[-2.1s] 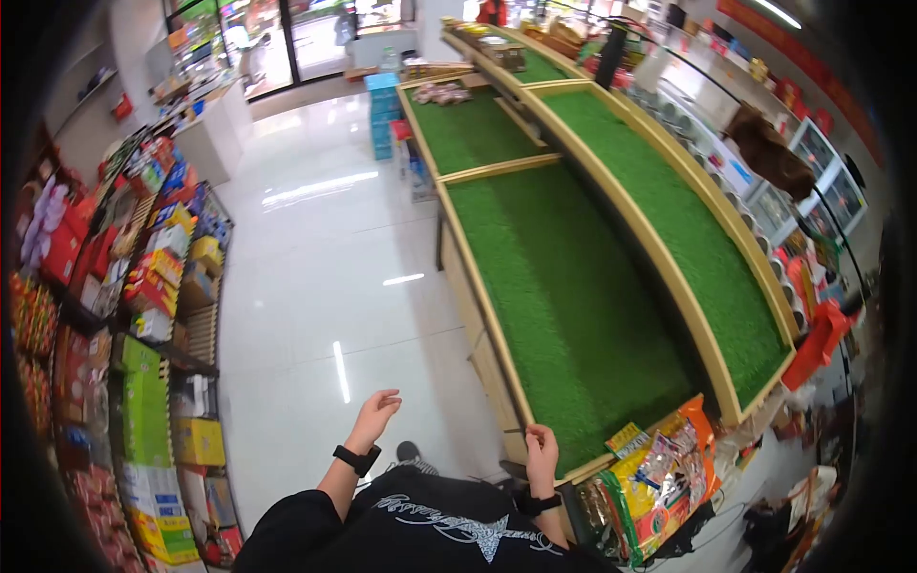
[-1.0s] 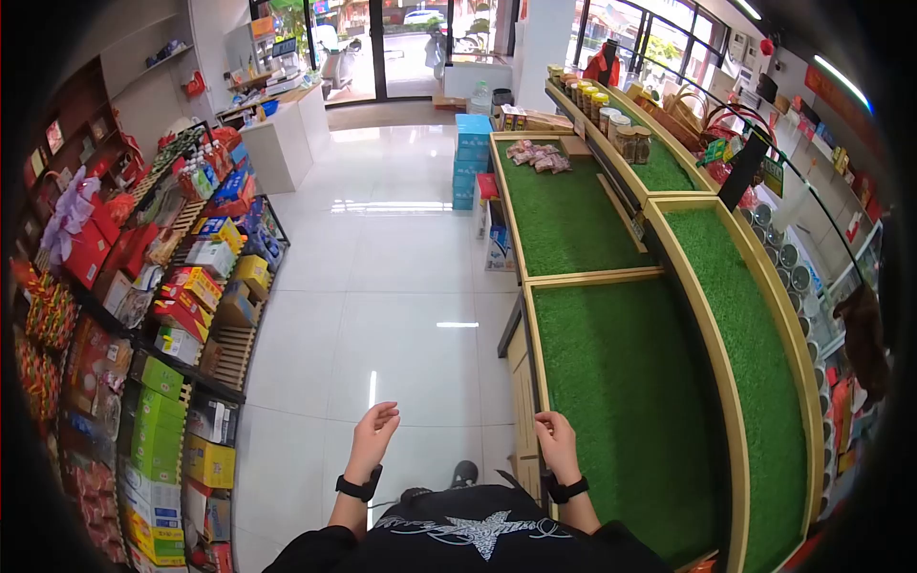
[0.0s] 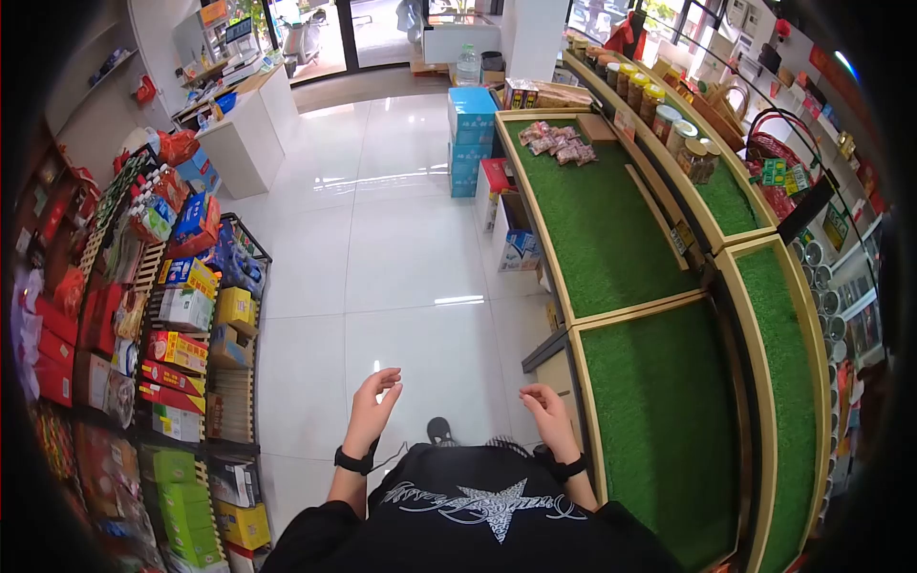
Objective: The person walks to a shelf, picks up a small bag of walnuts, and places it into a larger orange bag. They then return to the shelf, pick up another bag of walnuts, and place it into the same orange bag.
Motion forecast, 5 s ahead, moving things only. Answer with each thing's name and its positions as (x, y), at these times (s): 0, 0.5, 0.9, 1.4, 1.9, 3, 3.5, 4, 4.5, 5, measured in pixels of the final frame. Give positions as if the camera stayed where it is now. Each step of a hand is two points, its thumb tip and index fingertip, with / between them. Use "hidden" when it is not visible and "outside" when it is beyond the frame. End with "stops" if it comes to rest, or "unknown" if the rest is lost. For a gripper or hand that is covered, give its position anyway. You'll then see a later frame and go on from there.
left hand: (399, 386)/(397, 372) (383, 346)/(382, 335) (439, 230)/(436, 221) (459, 187)/(457, 181) (416, 122)/(417, 119) (453, 76)/(453, 78) (496, 79)/(499, 82) (520, 118)/(521, 124) (523, 133)/(525, 137) (535, 124)/(529, 127)
right hand: (526, 398)/(524, 392) (488, 330)/(486, 326) (523, 224)/(521, 222) (525, 213)/(521, 213) (492, 144)/(490, 145) (514, 98)/(512, 99) (539, 115)/(538, 117) (529, 130)/(532, 141) (530, 134)/(538, 143) (520, 129)/(520, 137)

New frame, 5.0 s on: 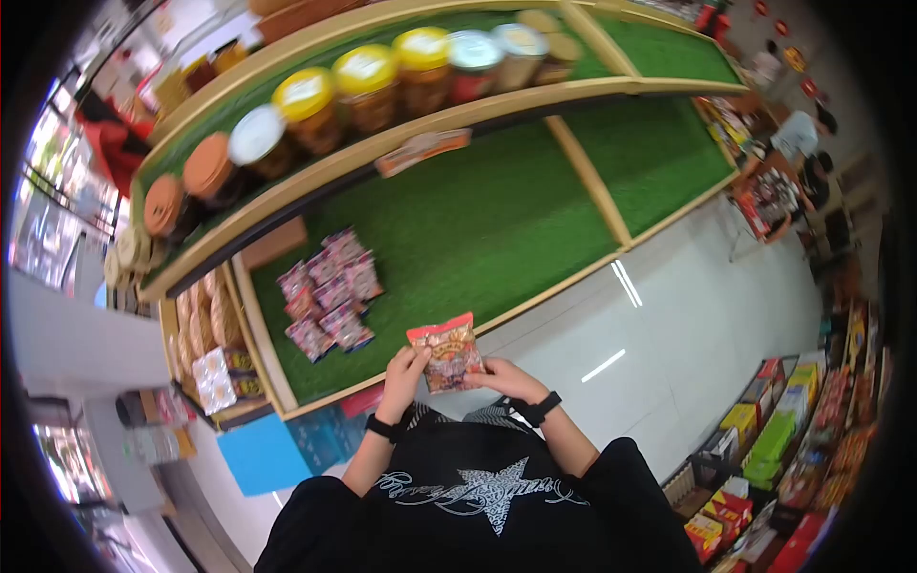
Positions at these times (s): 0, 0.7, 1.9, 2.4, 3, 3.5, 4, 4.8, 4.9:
red-orange walnut bag: (447, 352) (690, 393) (738, 244) (775, 247) (783, 245) (785, 198) (770, 179) (789, 175) (787, 174)
left hand: (427, 352)/(425, 362) (677, 403)/(667, 398) (739, 258)/(737, 254) (775, 264)/(772, 258) (785, 256)/(783, 255) (784, 206)/(782, 207) (771, 188)/(767, 188) (791, 182)/(788, 182) (790, 182)/(786, 182)
right hand: (466, 377)/(461, 372) (686, 412)/(682, 401) (738, 259)/(731, 255) (776, 264)/(769, 261) (782, 258)/(776, 254) (787, 205)/(782, 204) (775, 185)/(770, 185) (793, 184)/(788, 182) (792, 181)/(787, 180)

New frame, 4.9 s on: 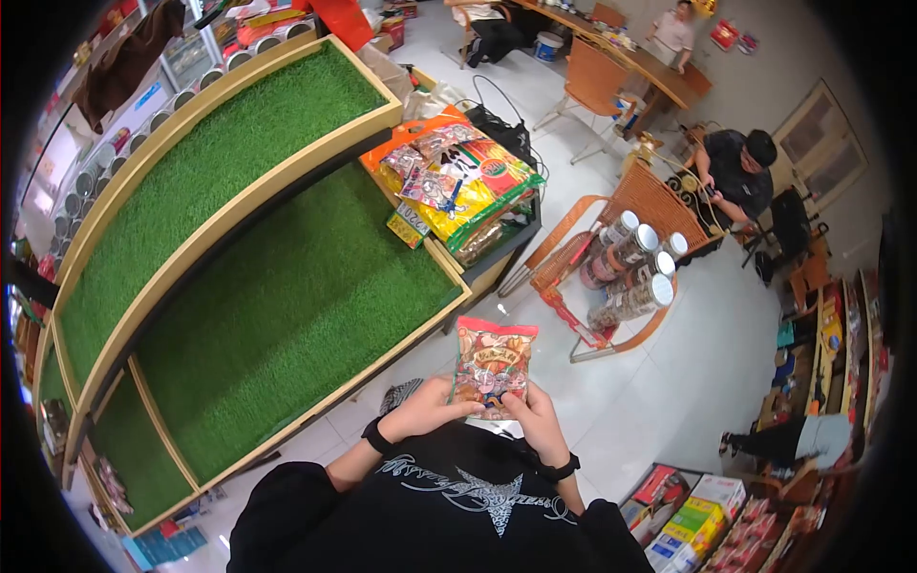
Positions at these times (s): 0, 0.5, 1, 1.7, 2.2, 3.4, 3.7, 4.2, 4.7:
red-orange walnut bag: (493, 368) (498, 266) (470, 217) (462, 151) (444, 158) (453, 155) (453, 155) hidden hidden
pink and blue walnut bag: (431, 188) (431, 188) (431, 188) (425, 195) (423, 204) (430, 182) (430, 182) hidden hidden
left hand: (479, 409)/(482, 396) (487, 278)/(478, 274) (466, 228)/(457, 231) (421, 199)/(407, 217) (416, 209)/(406, 210) (402, 271)/(388, 285) (394, 374)/(382, 390) (478, 554)/(471, 554) outside/(463, 568)
right hand: (506, 394)/(499, 380) (515, 285)/(507, 277) (492, 223)/(484, 222) (476, 147)/(473, 149) (456, 155)/(459, 150) (464, 192)/(454, 170) (449, 246)/(435, 227) (411, 424)/(388, 422) (373, 468)/(352, 468)

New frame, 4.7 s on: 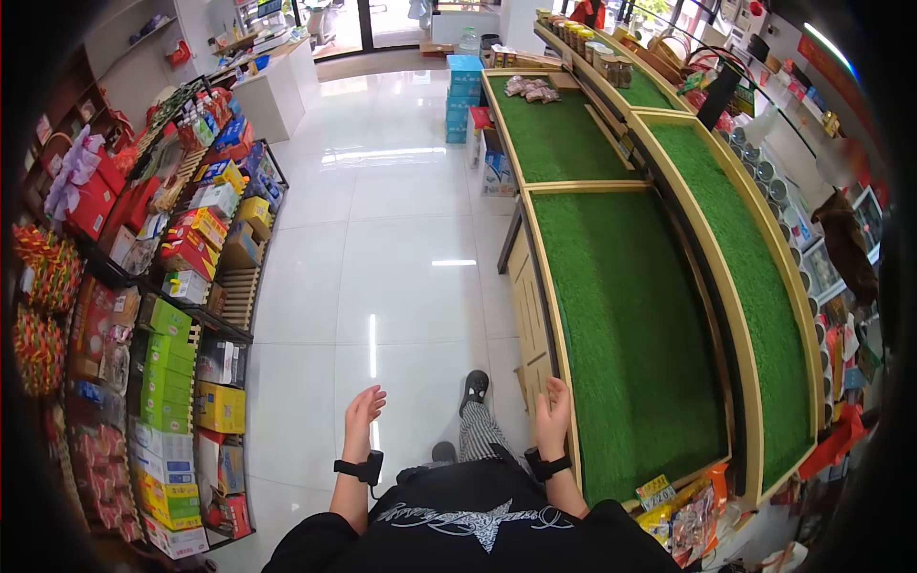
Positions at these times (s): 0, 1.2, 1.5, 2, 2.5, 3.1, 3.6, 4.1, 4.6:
left hand: (369, 394)/(379, 389) (413, 200)/(434, 211) (379, 145)/(397, 155) (357, 146)/(374, 155) (387, 92)/(401, 100) (419, 80)/(431, 92) (407, 48)/(420, 58) (407, 51)/(414, 62) (451, 43)/(451, 42)
right hand: (542, 397)/(551, 380) (554, 240)/(561, 234) (512, 182)/(519, 176) (480, 160)/(487, 155) (488, 111)/(494, 107) (502, 103)/(507, 103) (485, 73)/(493, 73) (479, 68)/(489, 68) (505, 58)/(513, 62)

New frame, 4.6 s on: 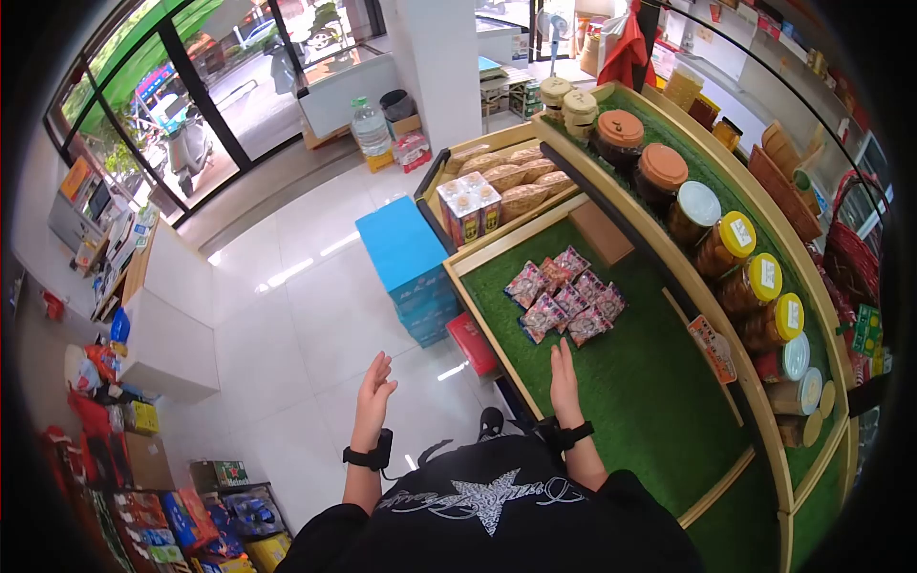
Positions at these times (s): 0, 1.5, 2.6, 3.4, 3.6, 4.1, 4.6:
pink and blue walnut bag: (542, 317) (541, 322) (568, 567) outside outside outside hidden
left hand: (392, 384)/(382, 353) (524, 322)/(534, 321) (556, 551)/(578, 550) outside outside outside unknown
right hand: (550, 358)/(564, 340) (528, 336)/(540, 336) (540, 561)/(548, 553) outside outside outside outside

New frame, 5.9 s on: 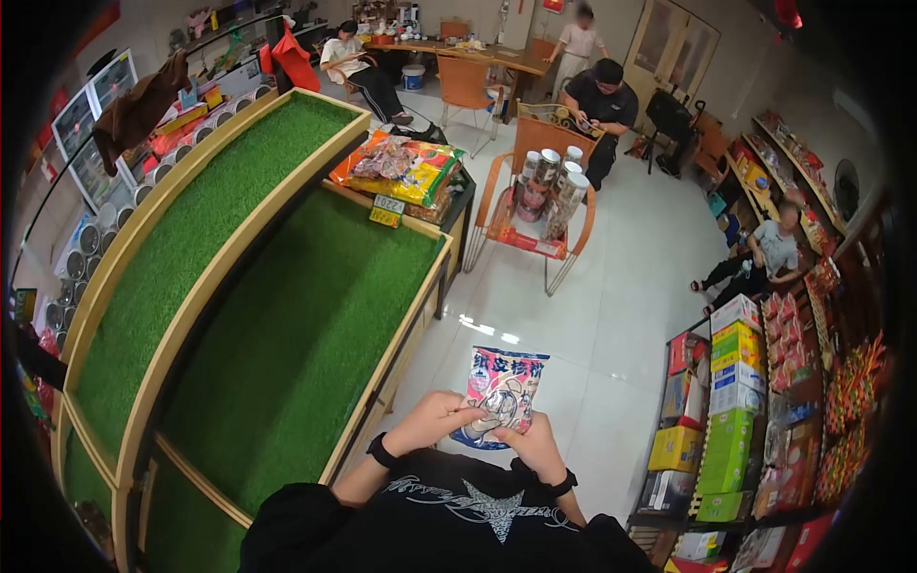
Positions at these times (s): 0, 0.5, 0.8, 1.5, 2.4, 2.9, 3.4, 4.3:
pink and blue walnut bag: (500, 397) (435, 338) (433, 303) (517, 213) (491, 143) (440, 134) (421, 135) (408, 143)
left hand: (480, 414)/(480, 417) (423, 344)/(425, 347) (426, 309)/(428, 315) (515, 211)/(517, 219) (488, 145)/(487, 152) (447, 141)/(433, 143) (434, 139)/(418, 144) (424, 177)/(409, 196)
right hand: (494, 430)/(496, 418) (445, 358)/(445, 361) (444, 319)/(445, 323) (534, 229)/(531, 231) (507, 149)/(506, 154) (458, 138)/(454, 144) (435, 140)/(429, 140) (423, 142)/(421, 138)

